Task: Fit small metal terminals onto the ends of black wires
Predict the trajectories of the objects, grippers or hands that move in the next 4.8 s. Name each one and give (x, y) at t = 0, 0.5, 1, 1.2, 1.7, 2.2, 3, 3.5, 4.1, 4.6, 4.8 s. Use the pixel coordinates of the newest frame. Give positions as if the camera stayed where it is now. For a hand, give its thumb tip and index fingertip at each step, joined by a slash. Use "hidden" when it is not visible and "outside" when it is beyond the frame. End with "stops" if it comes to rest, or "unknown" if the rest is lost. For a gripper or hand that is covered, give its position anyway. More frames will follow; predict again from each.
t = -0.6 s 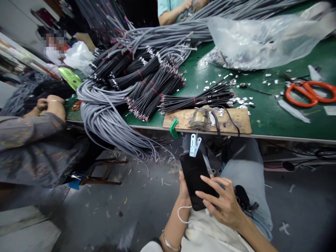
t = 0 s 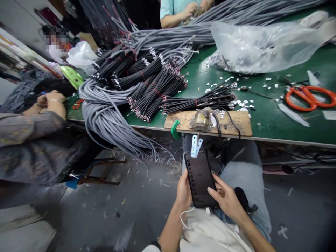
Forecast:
left hand: (188, 169)/(196, 168) (190, 170)/(193, 171) (189, 169)/(194, 169) (190, 169)/(194, 170) (190, 169)/(192, 169) (193, 179)/(191, 164) (197, 187)/(190, 166) (196, 187)/(191, 166) (195, 183)/(192, 166) (195, 191)/(192, 166) (196, 183)/(192, 166)

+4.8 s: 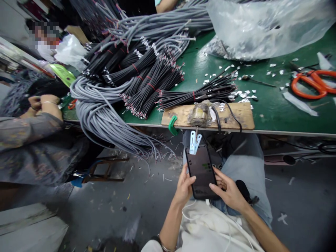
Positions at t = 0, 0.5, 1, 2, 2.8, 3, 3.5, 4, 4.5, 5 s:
left hand: (196, 179)/(192, 162) (199, 183)/(194, 161) (200, 182)/(195, 162) (198, 179)/(194, 162) (201, 181)/(195, 162) (202, 181)/(195, 161) (205, 188)/(196, 162) (202, 184)/(196, 161) (195, 186)/(194, 161) (194, 188)/(192, 162)
right hand: (210, 182)/(208, 165) (211, 182)/(208, 165) (209, 179)/(207, 167) (212, 179)/(208, 169) (205, 188)/(209, 164) (205, 187)/(209, 163) (211, 181)/(208, 165) (212, 180)/(209, 165) (208, 190)/(209, 163) (208, 193)/(209, 164)

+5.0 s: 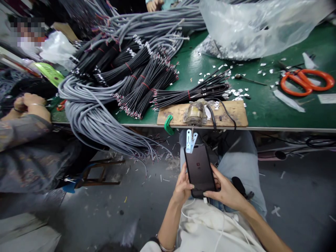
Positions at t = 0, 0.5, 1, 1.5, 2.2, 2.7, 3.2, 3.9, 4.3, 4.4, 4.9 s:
left hand: (192, 187)/(189, 161) (193, 190)/(191, 162) (192, 188)/(191, 161) (193, 190)/(192, 161) (195, 192)/(194, 162) (193, 187)/(192, 159) (195, 187)/(192, 158) (196, 188)/(191, 157) (195, 188)/(191, 157) (197, 188)/(192, 157) (202, 184)/(191, 158)
right hand: (205, 191)/(206, 162) (208, 177)/(211, 159) (206, 191)/(204, 174) (211, 179)/(211, 163) (209, 172)/(211, 155) (208, 187)/(209, 161) (208, 181)/(207, 161) (207, 186)/(205, 160) (207, 184)/(206, 160) (208, 182)/(206, 160) (206, 175)/(204, 163)

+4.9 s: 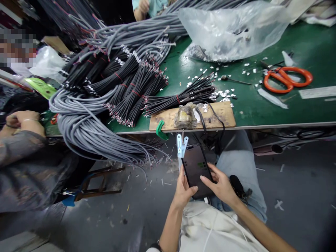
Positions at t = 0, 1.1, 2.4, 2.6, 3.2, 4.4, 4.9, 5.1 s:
left hand: (198, 187)/(187, 161) (196, 185)/(189, 163) (199, 185)/(190, 162) (199, 183)/(190, 162) (194, 179)/(190, 162) (195, 183)/(190, 163) (198, 187)/(191, 164) (197, 189)/(191, 165)
right hand: (203, 177)/(201, 164) (205, 180)/(203, 165) (210, 184)/(204, 165) (210, 184)/(205, 165) (209, 182)/(205, 165) (208, 180)/(204, 167) (204, 175)/(204, 171) (207, 173)/(203, 170)

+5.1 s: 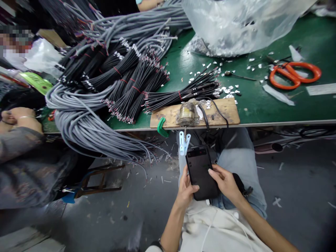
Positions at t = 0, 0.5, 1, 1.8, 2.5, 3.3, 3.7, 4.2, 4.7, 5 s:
left hand: (198, 187)/(192, 163) (199, 190)/(193, 163) (195, 190)/(190, 162) (192, 187)/(189, 161) (191, 187)/(188, 161) (190, 187)/(187, 162) (190, 188)/(187, 162) (191, 188)/(188, 163) (192, 189)/(189, 164) (193, 191)/(190, 164)
right hand: (209, 171)/(204, 168) (210, 169)/(208, 154) (209, 176)/(211, 154) (208, 180)/(206, 165) (211, 180)/(213, 161) (207, 189)/(210, 167) (208, 185)/(208, 166) (208, 184)/(207, 167) (208, 183)/(207, 166) (207, 182)/(209, 164)

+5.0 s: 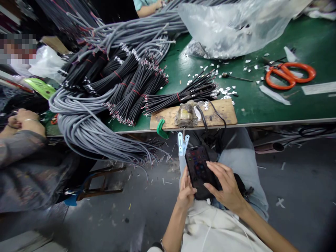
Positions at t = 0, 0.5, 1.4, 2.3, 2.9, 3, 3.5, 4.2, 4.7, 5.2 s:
right hand: (207, 183)/(208, 164) (199, 180)/(197, 165) (212, 179)/(209, 167) (208, 170)/(207, 164) (209, 170)/(208, 165) (209, 170)/(208, 165) (210, 170)/(208, 165) (212, 172)/(210, 161) (211, 187)/(208, 166) (210, 187)/(207, 166)

